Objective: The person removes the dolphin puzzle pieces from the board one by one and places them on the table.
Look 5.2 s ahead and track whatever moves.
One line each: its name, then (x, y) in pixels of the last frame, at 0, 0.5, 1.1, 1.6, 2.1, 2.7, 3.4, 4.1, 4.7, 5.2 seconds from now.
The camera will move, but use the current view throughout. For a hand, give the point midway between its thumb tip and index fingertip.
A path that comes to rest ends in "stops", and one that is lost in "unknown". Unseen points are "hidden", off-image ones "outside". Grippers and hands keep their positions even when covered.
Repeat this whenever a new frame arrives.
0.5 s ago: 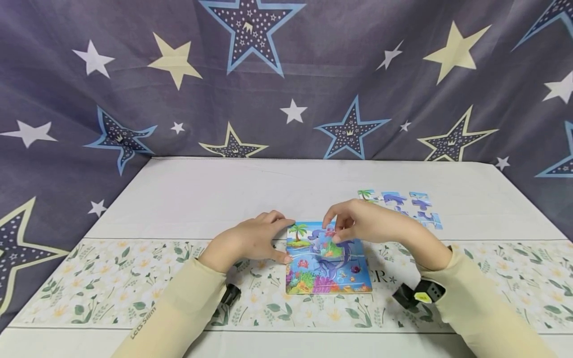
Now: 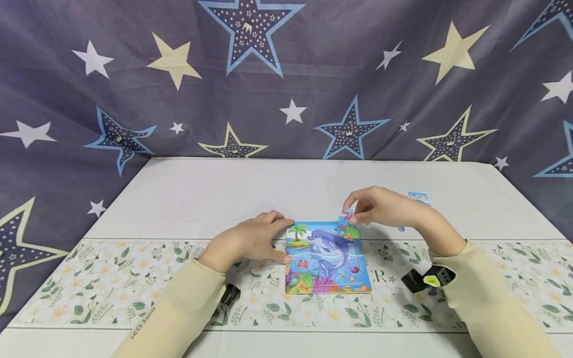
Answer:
puzzle piece with crab and green coral: (347, 226) (364, 224) (372, 228) (376, 231) stops
right hand: (340, 217) (356, 215) (364, 218) (366, 222) (366, 227) (363, 223) (330, 245) (318, 266) (318, 273) (317, 273)

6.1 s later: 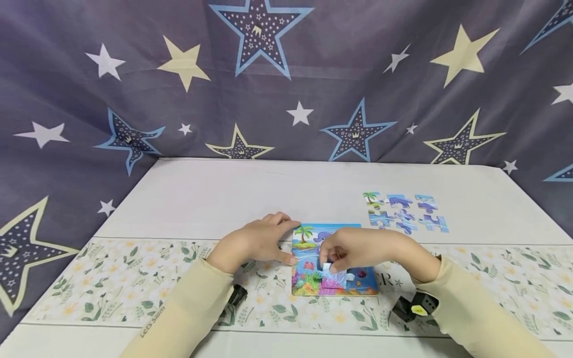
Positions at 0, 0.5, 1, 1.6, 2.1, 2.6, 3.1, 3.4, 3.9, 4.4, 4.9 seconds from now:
puzzle piece with pink coral: (334, 278) (334, 278) (340, 272) (367, 253) (385, 239) (397, 230) (410, 230) (415, 232) (417, 236) (415, 242) (417, 243)
right hand: (320, 269) (324, 269) (333, 262) (361, 245) (376, 231) (389, 222) (401, 220) (405, 222) (406, 229) (402, 234) (403, 235)

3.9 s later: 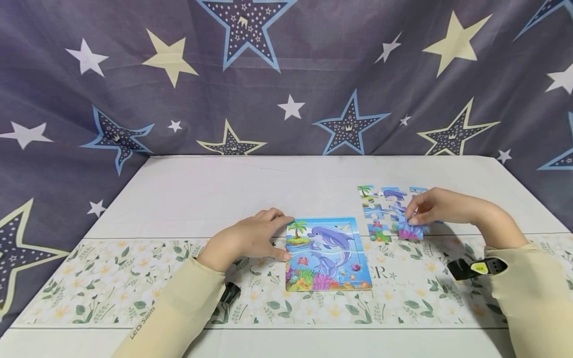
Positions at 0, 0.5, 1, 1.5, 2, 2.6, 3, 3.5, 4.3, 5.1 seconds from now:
right hand: (400, 221) (397, 227) (397, 227) (394, 222) (365, 235) (341, 255) (337, 263) (339, 268) (341, 267) (340, 260)

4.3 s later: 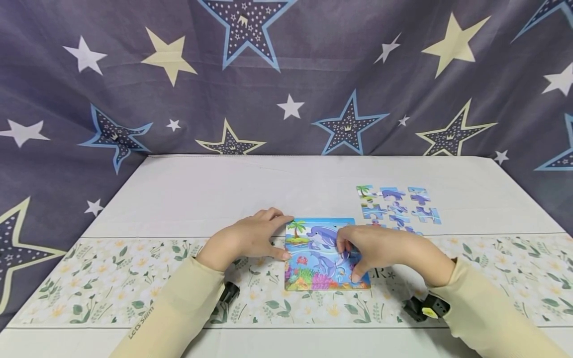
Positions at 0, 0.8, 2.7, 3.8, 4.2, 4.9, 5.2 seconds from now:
blue puzzle piece with red fish: (352, 268) (349, 267) (400, 232) (434, 226) (438, 230) (438, 235) (436, 236)
right hand: (340, 266) (339, 259) (389, 220) (424, 213) (425, 217) (423, 222) (423, 224)

